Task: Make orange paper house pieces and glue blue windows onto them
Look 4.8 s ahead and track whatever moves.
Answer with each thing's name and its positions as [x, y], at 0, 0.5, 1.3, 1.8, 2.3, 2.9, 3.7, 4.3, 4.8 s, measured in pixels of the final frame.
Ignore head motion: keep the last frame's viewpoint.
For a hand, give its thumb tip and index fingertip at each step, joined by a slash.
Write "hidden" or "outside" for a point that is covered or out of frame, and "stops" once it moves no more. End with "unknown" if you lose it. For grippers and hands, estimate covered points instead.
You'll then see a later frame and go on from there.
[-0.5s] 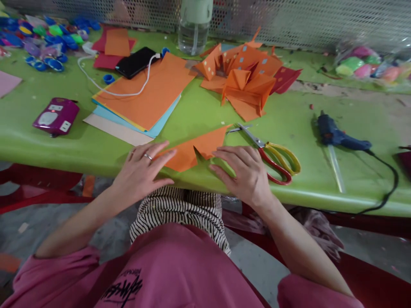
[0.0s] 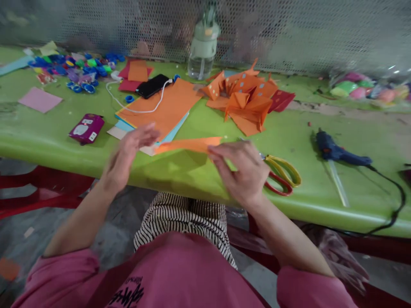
folded orange paper piece with notch: [189, 145] [236, 131] [211, 173] [211, 165] [213, 160] stops
right hand: [211, 155]/[204, 152] [271, 119]/[259, 122] [233, 188]/[223, 190] [214, 192]/[211, 186] [222, 181]/[222, 183] [219, 186]/[219, 186] [219, 182]/[222, 177] [218, 181]/[226, 187] [221, 182]/[217, 173]

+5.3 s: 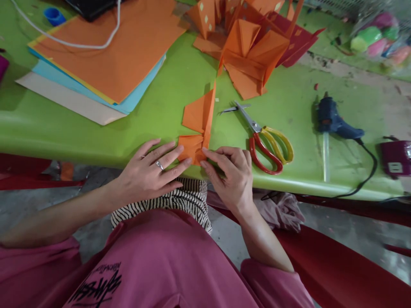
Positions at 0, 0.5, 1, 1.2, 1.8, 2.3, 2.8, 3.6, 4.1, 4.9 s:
folded orange paper piece with notch: [198, 130] [198, 130] [196, 128] [196, 128] [196, 129] [197, 129] [195, 127] [194, 127] [195, 130] [232, 98]
left hand: [179, 180]/[190, 162] [180, 178]/[190, 160] [178, 175]/[192, 160] [178, 174]/[192, 160] [179, 173]/[188, 149] [178, 170]/[183, 159] [175, 170]/[193, 160] [177, 172]/[193, 159] [180, 175]/[190, 160] [179, 43]/[176, 79]
right hand: [205, 160]/[201, 150] [201, 166]/[202, 149] [205, 161]/[206, 150] [204, 159]/[210, 149] [203, 163]/[212, 143] [203, 161]/[206, 163] [205, 156]/[210, 161] [206, 158]/[202, 148] [201, 165]/[200, 152] [178, 17]/[211, 59]

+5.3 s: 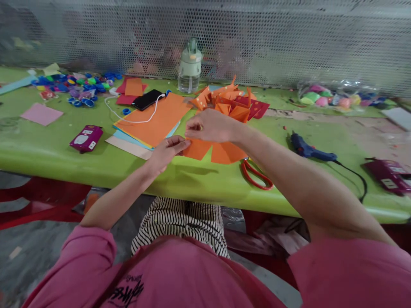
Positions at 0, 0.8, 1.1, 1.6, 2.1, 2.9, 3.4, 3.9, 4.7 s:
folded orange paper piece with notch: [213, 149] [218, 125] [200, 163] [198, 167] [198, 165] [197, 160] [200, 158] [193, 162] [193, 148]
left hand: [195, 141]/[186, 146] [185, 132]/[182, 129] [187, 160]/[193, 152] [193, 184]/[198, 178] [192, 185]/[198, 179] [192, 178]/[190, 181] [193, 174]/[194, 171] [197, 175]/[198, 174] [208, 143]/[208, 141]
right hand: [187, 133]/[195, 138] [224, 131]/[221, 129] [213, 166]/[198, 162] [208, 185]/[203, 180] [209, 184]/[204, 181] [207, 177]/[206, 178] [205, 174]/[205, 172] [204, 180]/[203, 176] [207, 143]/[212, 146]

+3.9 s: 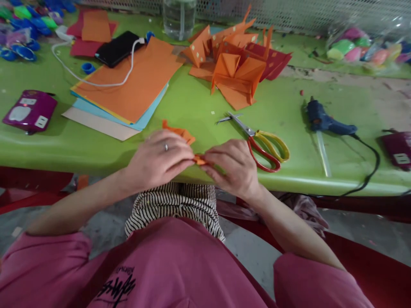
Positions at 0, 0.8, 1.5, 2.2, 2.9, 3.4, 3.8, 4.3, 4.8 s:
folded orange paper piece with notch: [186, 142] [186, 122] [186, 124] [189, 124] [186, 119] [189, 125] stops
left hand: [192, 159]/[193, 158] [207, 114]/[206, 112] [207, 117]/[208, 114] [208, 114]/[209, 114] [206, 108]/[206, 108] [208, 116]/[208, 115] [207, 117]/[208, 115] [208, 116]/[211, 115] [204, 112]/[207, 113]
right hand: [201, 165]/[200, 160] [206, 114]/[211, 119] [206, 116]/[213, 121] [207, 123]/[214, 133] [209, 123]/[211, 138] [213, 113]/[215, 121] [213, 115]/[215, 123] [217, 117]/[218, 124] [209, 119]/[215, 134]

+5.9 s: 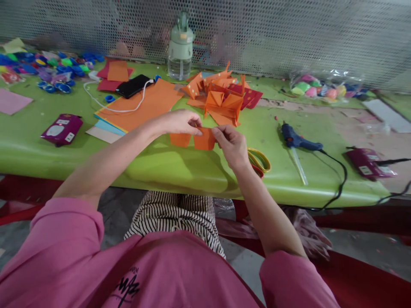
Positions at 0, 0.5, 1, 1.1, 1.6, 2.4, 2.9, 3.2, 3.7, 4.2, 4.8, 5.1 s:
folded orange paper piece with notch: [194, 138] [191, 152] [192, 133] [193, 130] [198, 129] stops
stack of colored paper sheets: [136, 107] [136, 107] [136, 107] [136, 107] [136, 107] [136, 107] [136, 107] [136, 107] [136, 107] [136, 107] [141, 105] [142, 96]
left hand: [200, 134]/[201, 130] [185, 142]/[190, 138] [190, 120]/[191, 113] [190, 118]/[192, 112] [192, 117]/[194, 106] [150, 92]/[155, 93] [161, 126]/[160, 115] [149, 116]/[148, 112] [132, 142]/[133, 146] [150, 148]/[152, 151] [143, 141]/[145, 144] [131, 111]/[131, 113]
right hand: [212, 128]/[211, 134] [199, 157]/[199, 148] [204, 136]/[201, 121] [205, 133]/[202, 117] [207, 127]/[207, 107] [194, 155]/[189, 156] stops

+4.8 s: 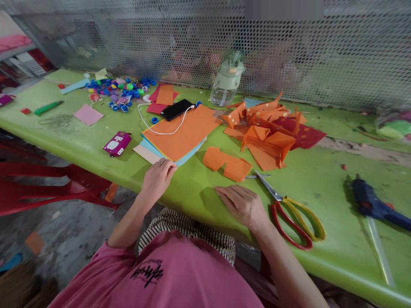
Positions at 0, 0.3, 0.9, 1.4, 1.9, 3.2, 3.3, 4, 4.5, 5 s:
left hand: [173, 167]/[174, 170] [169, 141]/[169, 142] [189, 155]/[187, 139] [192, 151]/[188, 142] [191, 145]/[189, 137] [186, 134]/[184, 128] [184, 131]/[182, 129] [202, 139]/[193, 139] [205, 144]/[206, 143] [206, 146]/[206, 145]
right hand: [220, 192]/[215, 189] [220, 192]/[215, 190] [219, 193]/[215, 190] [219, 192]/[215, 190] [219, 192]/[214, 189] [217, 190]/[214, 188] [217, 190]/[214, 188] [224, 194]/[220, 194] [263, 101]/[266, 99] unknown

